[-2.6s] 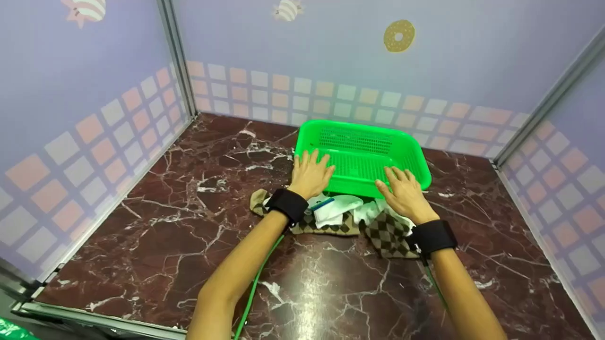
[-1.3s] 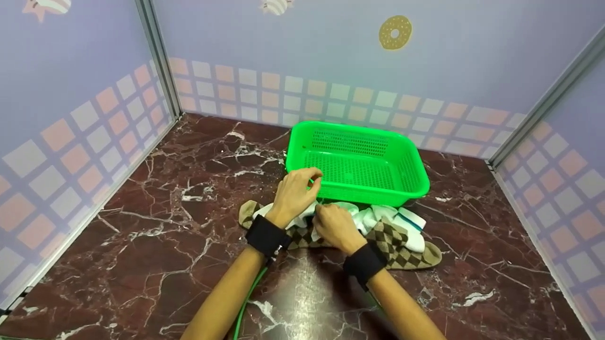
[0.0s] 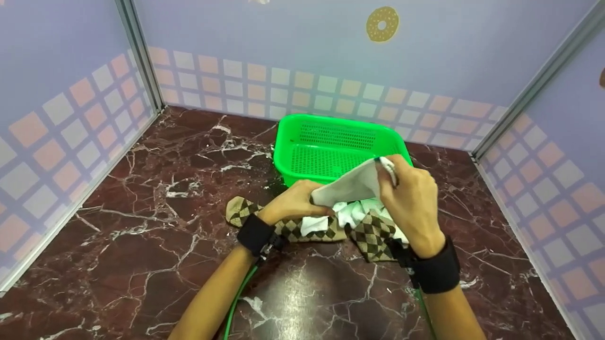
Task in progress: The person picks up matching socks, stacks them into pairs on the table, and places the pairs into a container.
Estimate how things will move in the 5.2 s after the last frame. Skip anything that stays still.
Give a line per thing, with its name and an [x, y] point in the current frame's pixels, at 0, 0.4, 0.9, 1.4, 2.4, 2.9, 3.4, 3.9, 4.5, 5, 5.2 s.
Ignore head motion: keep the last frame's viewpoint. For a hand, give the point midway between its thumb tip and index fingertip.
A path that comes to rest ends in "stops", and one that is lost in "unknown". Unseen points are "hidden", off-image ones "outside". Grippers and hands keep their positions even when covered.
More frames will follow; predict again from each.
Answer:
white sock with blue-green stripe: [357, 184] [367, 185] [368, 187] [360, 196] [348, 226] [342, 251] [340, 272] [337, 281] stops
left hand: [329, 204] [324, 195] [316, 185] [306, 179] [292, 193] [286, 214] [285, 241] [283, 253] stops
right hand: [376, 162] [401, 167] [410, 174] [404, 183] [396, 219] [388, 241] [384, 254] [380, 268] [380, 274] stops

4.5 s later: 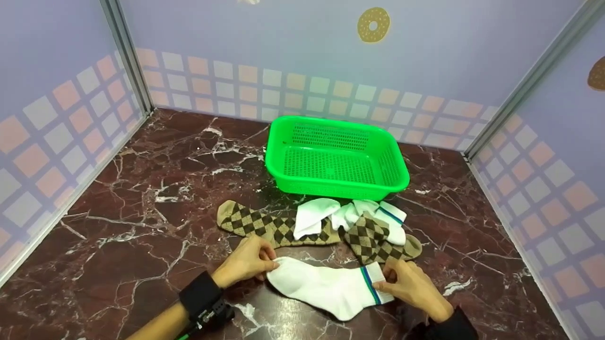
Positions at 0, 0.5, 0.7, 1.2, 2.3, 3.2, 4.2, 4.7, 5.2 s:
white sock with blue-green stripe: [386, 219] [386, 219] [386, 219] [386, 219] [389, 219] [410, 209] [373, 218] [368, 236] [359, 252]
left hand: [274, 260] [272, 259] [272, 260] [272, 260] [272, 260] [279, 249] [317, 220] [317, 234] [306, 232]
right hand: [374, 277] [376, 278] [376, 276] [397, 220] [391, 215] [417, 190] [398, 183] [395, 200] [408, 211]

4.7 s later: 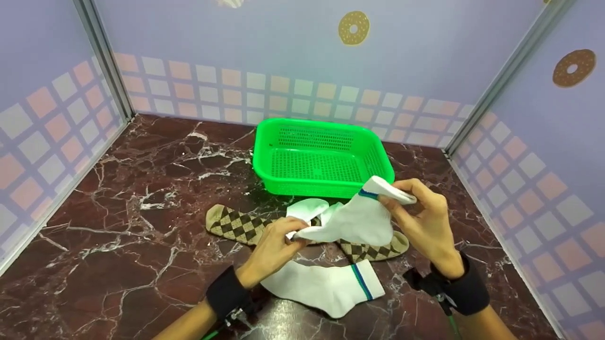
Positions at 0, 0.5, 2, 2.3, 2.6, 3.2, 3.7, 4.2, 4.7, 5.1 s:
white sock with blue-green stripe: [357, 221] [356, 230] [322, 281] [320, 285] [319, 286] stops
left hand: [307, 233] [296, 232] [274, 257] [273, 264] [271, 264] [270, 262] [275, 257] [279, 264] [277, 272] [277, 272]
right hand: [381, 195] [395, 205] [366, 268] [363, 276] [364, 281] [366, 281] [366, 265] [361, 272] [360, 278] [362, 279]

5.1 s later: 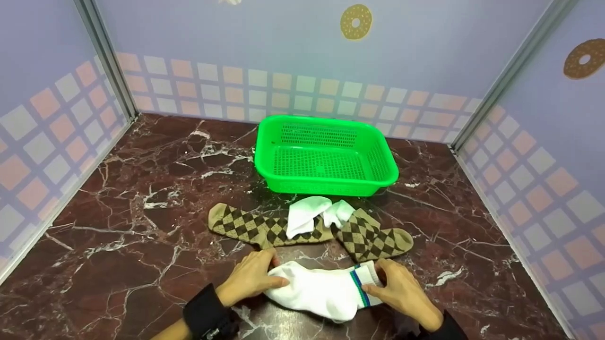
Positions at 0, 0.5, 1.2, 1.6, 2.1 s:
white sock with blue-green stripe: [323, 289] [325, 285] [330, 223] [335, 174] [334, 144]
left hand: [279, 271] [282, 259] [283, 201] [286, 155] [289, 129]
right hand: [365, 278] [370, 270] [378, 211] [385, 161] [382, 128]

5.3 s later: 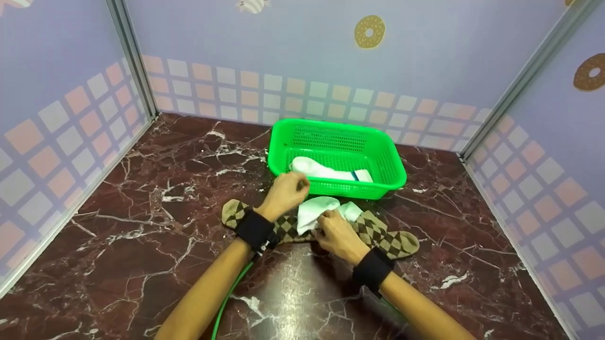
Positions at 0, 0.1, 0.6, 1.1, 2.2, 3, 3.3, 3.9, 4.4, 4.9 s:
plain white ankle sock: [313, 212] [313, 212] [315, 207] [317, 218] [328, 242] [331, 278] [332, 284] stops
plain white ankle sock: [349, 212] [349, 212] [349, 212] [349, 212] [349, 212] [349, 212] [349, 212] [349, 212] [349, 212] [336, 216]
left hand: [306, 185] [304, 195] [306, 193] [309, 199] [305, 223] [299, 267] [297, 272] [296, 273] [292, 264] [291, 261]
right hand: [314, 226] [313, 225] [302, 215] [322, 208] [353, 230] [354, 266] [353, 273] [354, 273] [354, 240] [332, 214]

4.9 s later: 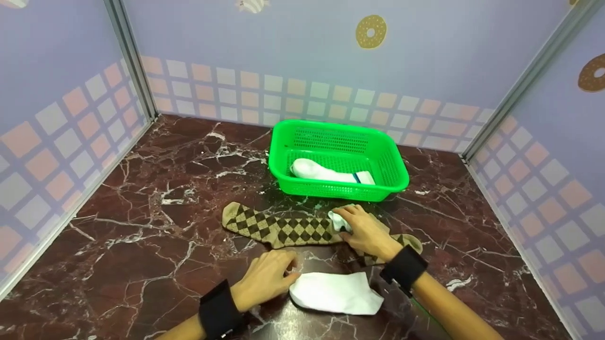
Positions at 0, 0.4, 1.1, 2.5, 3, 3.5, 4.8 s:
plain white ankle sock: [336, 293] [336, 293] [336, 293] [336, 293] [336, 293] [336, 293] [338, 310]
plain white ankle sock: [338, 220] [340, 214] [335, 213] [346, 242] [341, 270] [342, 285] [338, 290]
left hand: [292, 266] [300, 261] [304, 235] [305, 248] [298, 259] [294, 273] [302, 279]
right hand: [334, 217] [331, 211] [328, 191] [377, 219] [377, 257] [375, 275] [361, 286]

